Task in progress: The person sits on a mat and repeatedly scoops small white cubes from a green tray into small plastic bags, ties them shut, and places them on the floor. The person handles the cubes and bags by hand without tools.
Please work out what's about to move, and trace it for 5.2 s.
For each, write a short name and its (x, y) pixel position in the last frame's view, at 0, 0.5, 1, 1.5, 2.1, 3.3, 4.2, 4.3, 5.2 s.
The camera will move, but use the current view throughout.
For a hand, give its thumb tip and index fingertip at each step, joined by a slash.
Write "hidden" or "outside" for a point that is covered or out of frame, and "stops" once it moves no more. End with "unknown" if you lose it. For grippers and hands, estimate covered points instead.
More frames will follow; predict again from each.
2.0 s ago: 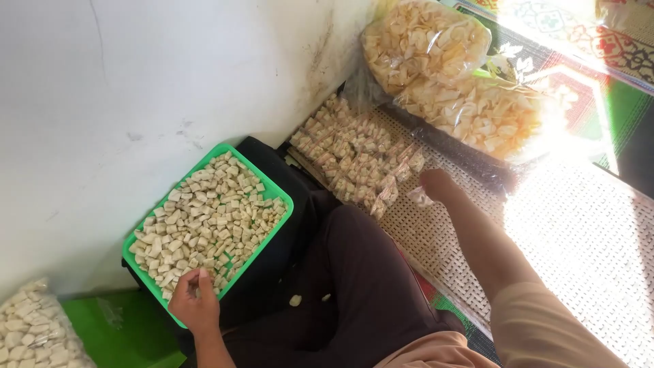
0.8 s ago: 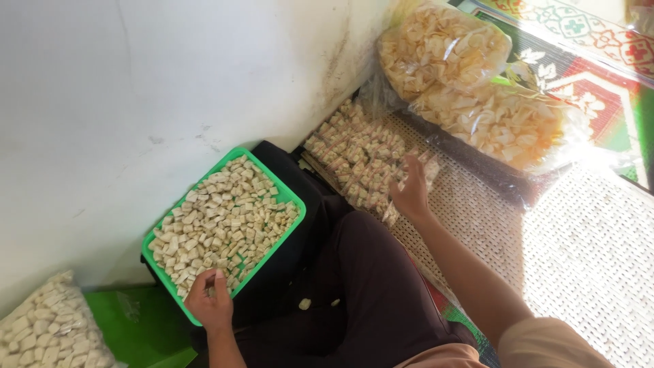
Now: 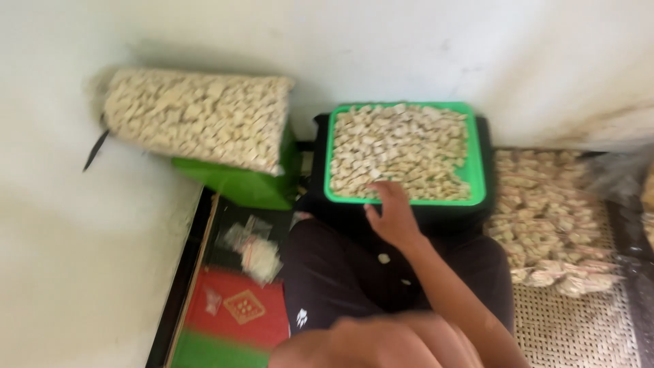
small clear zip bag with red seal: hidden hidden hidden hidden hidden (251, 265) (233, 248) (234, 246) (398, 271)
left hand: (431, 308)/(459, 326) outside unknown
right hand: (367, 208)/(369, 188) (362, 202)/(364, 183) (355, 205)/(357, 185) (325, 232)/(323, 214) (257, 281)/(255, 271) (256, 278)/(257, 270) (249, 251)/(242, 232) (252, 247)/(243, 223) (412, 251)/(408, 251)

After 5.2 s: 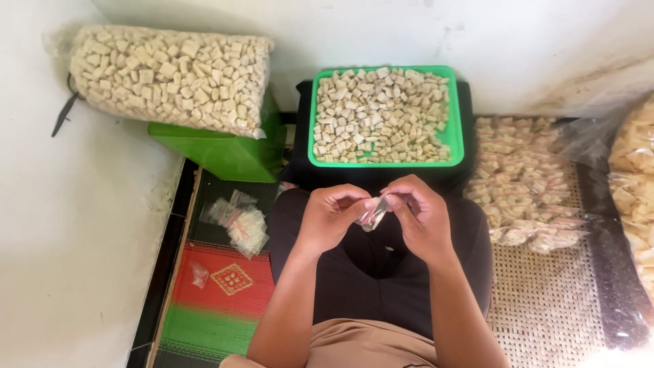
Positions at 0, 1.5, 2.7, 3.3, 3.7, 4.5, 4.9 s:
small clear zip bag with red seal: (374, 213) (391, 192) (388, 182) (367, 183) (327, 146) (349, 142) (352, 138)
left hand: (374, 203)/(375, 201) (384, 185)/(381, 203) (403, 226)/(400, 173) (387, 200)/(377, 178) (349, 156)/(324, 135) (370, 155)/(347, 130) (370, 150)/(352, 132)
right hand: (387, 193)/(383, 194) (404, 193)/(409, 197) (395, 201)/(382, 201) (380, 211)/(355, 192) (350, 148)/(341, 141) (356, 131)/(362, 121) (350, 146)/(356, 152)

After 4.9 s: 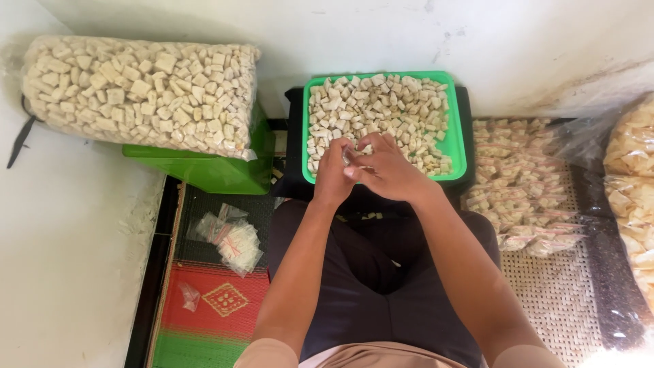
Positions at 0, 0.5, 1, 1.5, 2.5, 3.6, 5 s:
small clear zip bag with red seal: (350, 157) (357, 156) (376, 154) (371, 154) (375, 151) (369, 156) (366, 153)
left hand: (370, 168)/(350, 149) (385, 167)/(354, 144) (397, 167)/(374, 142) (387, 160)/(369, 144) (383, 152)/(365, 145) (385, 164)/(379, 131) (363, 138)/(376, 145)
right hand: (351, 170)/(356, 173) (406, 168)/(404, 157) (384, 163)/(387, 151) (378, 158)/(375, 160) (397, 153)/(391, 140) (377, 160)/(379, 157) (369, 137)/(373, 136)

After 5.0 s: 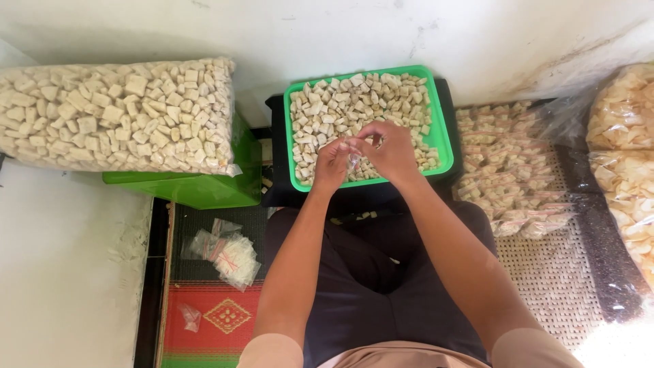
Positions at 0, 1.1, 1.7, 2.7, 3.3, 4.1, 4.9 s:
left hand: (346, 141)/(361, 147) (370, 158)/(365, 141) (343, 137)/(357, 142) (342, 138)/(360, 139) (344, 142)/(355, 144) (365, 150)/(361, 134) (349, 139)/(364, 144)
right hand: (352, 140)/(356, 138) (370, 141)/(367, 147) (389, 165)/(388, 161) (356, 160)/(357, 155) (362, 150)/(361, 145) (369, 143)/(364, 135) (360, 157)/(361, 143)

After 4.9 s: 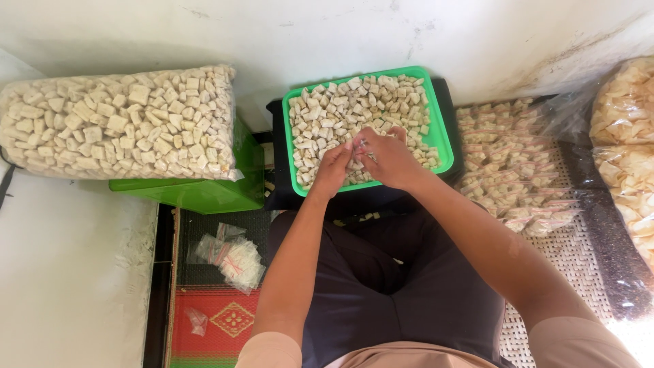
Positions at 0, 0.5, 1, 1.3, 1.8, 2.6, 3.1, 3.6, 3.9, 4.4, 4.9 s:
small clear zip bag with red seal: (358, 155) (352, 152) (351, 151) (353, 150) (354, 152) (348, 156) (348, 159) (351, 156) (344, 156) (348, 157) (348, 162)
left hand: (347, 142)/(362, 147) (335, 136)/(355, 146) (330, 136)/(350, 143) (333, 137)/(353, 143) (339, 143)/(355, 150) (333, 137)/(355, 141) (336, 138)/(359, 142) (333, 142)/(358, 146) (328, 140)/(353, 145) (324, 144)/(353, 147) (344, 151)/(358, 148)
right hand: (359, 159)/(359, 146) (370, 133)/(367, 133) (380, 158)/(381, 152) (377, 136)/(377, 135) (357, 141)/(358, 139) (354, 162)/(358, 155) (350, 165)/(358, 164) (377, 155)/(383, 157) (379, 174)/(378, 173) (356, 150)/(350, 145) (360, 158)/(357, 156)

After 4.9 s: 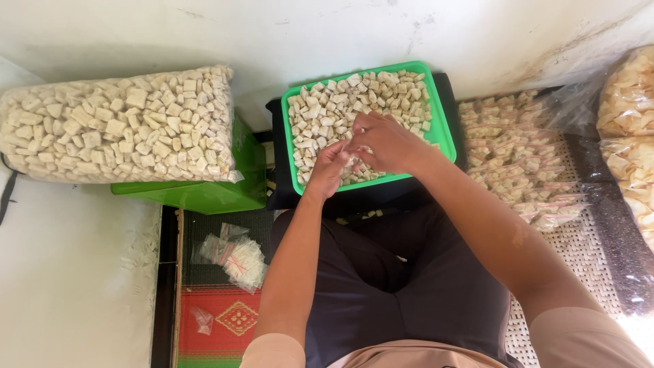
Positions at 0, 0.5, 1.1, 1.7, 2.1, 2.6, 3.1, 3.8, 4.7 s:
left hand: (344, 148)/(359, 144) (336, 136)/(357, 145) (325, 131)/(357, 143) (333, 135)/(356, 143) (334, 136)/(352, 147) (324, 133)/(351, 143) (329, 133)/(352, 146) (322, 135)/(350, 139) (329, 135)/(349, 144)
right hand: (361, 155)/(357, 153) (359, 153)/(355, 152) (371, 123)/(369, 115) (363, 136)/(364, 130) (346, 148)/(342, 146) (364, 150)/(357, 146) (355, 149)/(354, 148) (340, 152)/(346, 154) (347, 151)/(349, 156)

